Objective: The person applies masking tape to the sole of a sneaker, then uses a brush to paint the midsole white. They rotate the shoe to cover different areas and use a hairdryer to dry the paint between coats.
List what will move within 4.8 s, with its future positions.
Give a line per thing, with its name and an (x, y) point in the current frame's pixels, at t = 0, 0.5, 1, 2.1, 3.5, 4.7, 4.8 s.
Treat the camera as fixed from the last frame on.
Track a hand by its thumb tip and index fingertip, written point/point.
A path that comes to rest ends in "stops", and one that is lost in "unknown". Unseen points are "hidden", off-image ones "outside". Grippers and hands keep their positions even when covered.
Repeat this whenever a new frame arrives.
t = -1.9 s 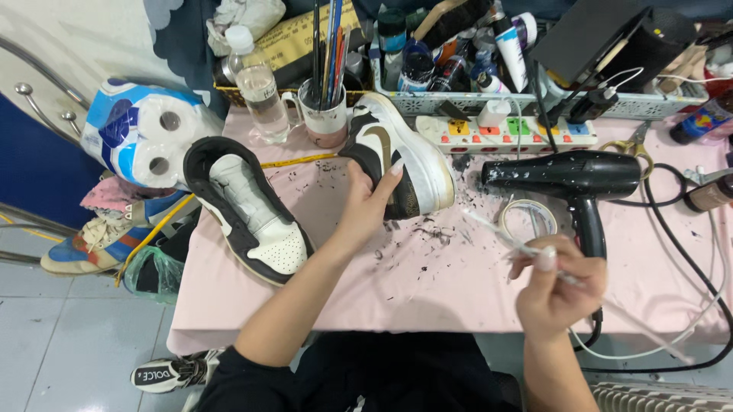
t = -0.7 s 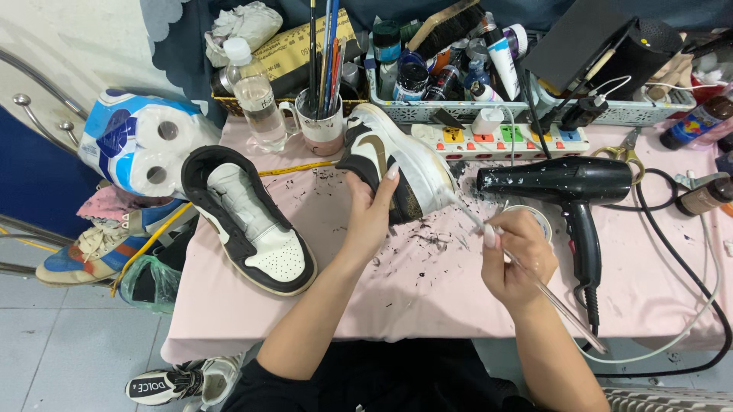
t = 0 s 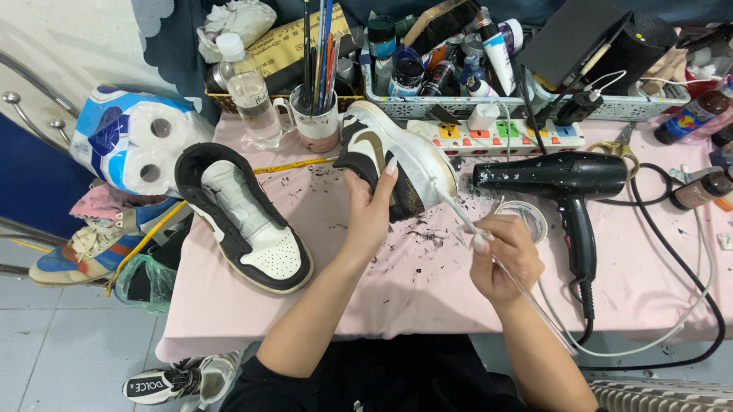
black and white sneaker with brown swoosh and taped sole: (396, 161) (395, 163) (397, 164) (388, 139) (404, 127) (397, 131) (396, 131)
long clear-handled paintbrush: (505, 269) (539, 279) (546, 283) (570, 288) (570, 237) (514, 185) (519, 200)
left hand: (389, 168)/(375, 156) (387, 169)/(373, 156) (391, 174)/(375, 157) (420, 203)/(386, 171) (432, 244)/(426, 216) stops
right hand: (482, 240)/(497, 243) (512, 246)/(525, 248) (502, 237)/(513, 247) (541, 250)/(551, 257) (511, 187)/(528, 199) (465, 137)/(479, 150) (467, 151)/(482, 165)

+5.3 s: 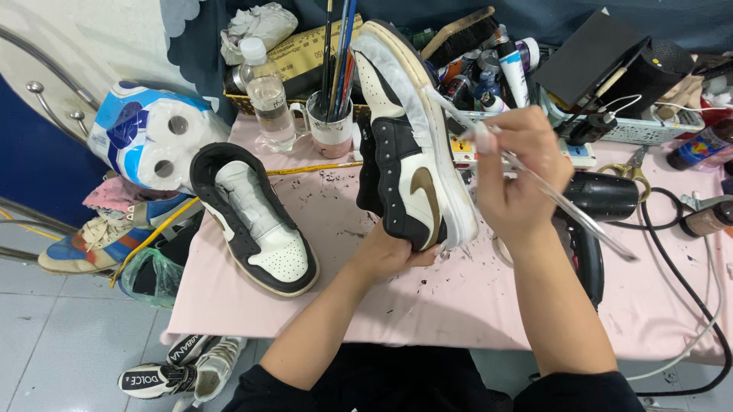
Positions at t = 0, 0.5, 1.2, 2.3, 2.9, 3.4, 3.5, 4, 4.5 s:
black and white sneaker with brown swoosh and taped sole: (411, 142) (401, 143) (401, 146) (395, 177) (402, 192) (397, 196) (397, 195) (374, 182) (403, 187)
long clear-handled paintbrush: (530, 175) (530, 239) (562, 271) (563, 311) (557, 292) (539, 274) (543, 280) (553, 210) (490, 166)
left hand: (438, 254)/(433, 224) (436, 248)/(429, 236) (430, 239)/(424, 220) (383, 201)/(351, 178) (360, 196)/(354, 176) (343, 192)/(366, 165) (343, 192)/(365, 163) (343, 188)/(329, 161) (405, 219)/(382, 173)
right hand: (484, 131)/(500, 143) (483, 195)/(497, 206) (517, 229)/(529, 240) (548, 299)/(568, 293) (548, 281)/(560, 277) (528, 264)/(542, 262) (536, 275)/(544, 270) (549, 198)/(552, 207) (455, 178)/(464, 172)

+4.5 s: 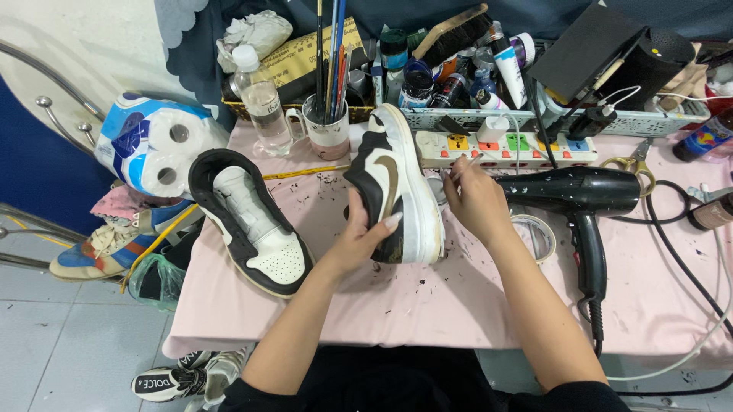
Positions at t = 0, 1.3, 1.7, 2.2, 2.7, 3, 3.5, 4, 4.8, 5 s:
black and white sneaker with brown swoosh and taped sole: (394, 187) (383, 194) (381, 193) (388, 161) stops
long clear-handled paintbrush: (481, 164) (488, 155) (517, 167) (549, 217) (472, 235) (474, 248) (473, 240) (478, 238) (472, 236) (465, 244)
left hand: (396, 218)/(374, 172) (383, 225)/(366, 187) (381, 213)/(372, 188) (386, 216)/(388, 198) stops
right hand: (446, 176)/(455, 170) (457, 165)/(467, 169) (505, 152)/(509, 164) (526, 195)/(536, 200) (444, 207)/(455, 207) (444, 217)/(454, 222) (443, 209)/(453, 216) (446, 206)/(456, 211) (444, 204)/(454, 211) (437, 215)/(447, 222)

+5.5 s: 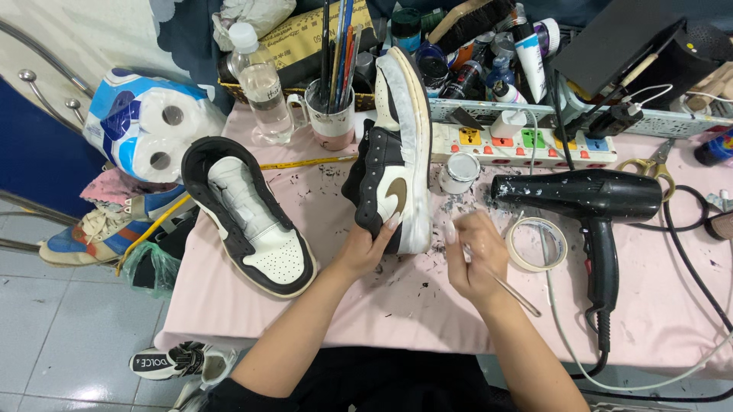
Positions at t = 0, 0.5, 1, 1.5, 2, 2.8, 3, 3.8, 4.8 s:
black and white sneaker with brown swoosh and taped sole: (394, 158) (395, 156) (393, 158) (394, 154) (388, 157) (398, 163) (399, 161) (404, 162) (411, 161)
long clear-handled paintbrush: (481, 261) (477, 267) (475, 265) (472, 320) (477, 274) (500, 160) (497, 159) (500, 161) (514, 227)
left hand: (393, 220)/(396, 200) (393, 220)/(395, 200) (393, 220)/(395, 200) (393, 219)/(395, 202) (390, 218)/(391, 198) (397, 222)/(398, 202) (398, 222)/(399, 205) (401, 226)/(404, 208) (405, 229)/(409, 212)
right hand: (447, 229)/(459, 236) (443, 230)/(454, 239) (446, 231)/(457, 236) (446, 282)/(452, 293) (454, 244)/(462, 253) (476, 162)/(488, 168) (478, 162)/(488, 164) (475, 162)/(486, 166) (493, 194)/(506, 202)

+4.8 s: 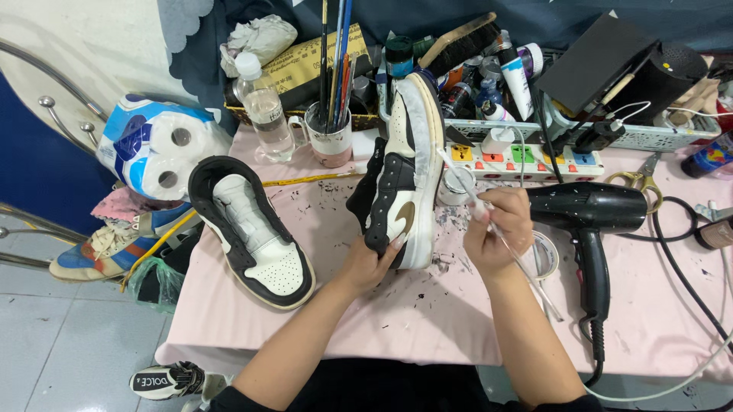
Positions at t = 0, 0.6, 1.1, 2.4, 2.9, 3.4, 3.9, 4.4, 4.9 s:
long clear-handled paintbrush: (499, 235) (482, 227) (476, 238) (489, 220) (501, 221) (497, 207) (485, 193) (498, 211) (512, 204)
right hand: (479, 204)/(492, 211) (459, 193)/(471, 202) (453, 203)/(463, 211) (461, 175)/(473, 187) (460, 174)/(468, 187) (464, 167)/(474, 178) (462, 163)/(472, 176) (462, 160)/(473, 172) (471, 157)/(481, 172)

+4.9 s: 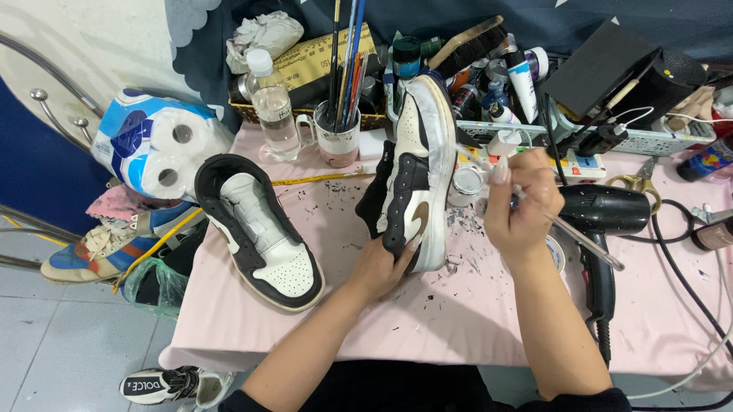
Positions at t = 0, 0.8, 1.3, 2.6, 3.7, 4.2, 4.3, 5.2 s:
long clear-handled paintbrush: (538, 207) (543, 244) (490, 259) (516, 304) (530, 286) (480, 273) stops
black paint-speckled hairdryer: (585, 214) (585, 214) (585, 214) (585, 214) (585, 214) (585, 214) (588, 213) (648, 125)
left hand: (417, 244)/(416, 230) (414, 245)/(415, 228) (411, 239)/(412, 226) (405, 234)/(406, 218) stops
right hand: (496, 159)/(507, 174) (501, 192)/(510, 204) (468, 227)/(476, 236) (478, 269)/(485, 281) (511, 272)/(515, 274) (570, 257)/(608, 237) (571, 246)/(603, 237) (606, 191)/(640, 171)

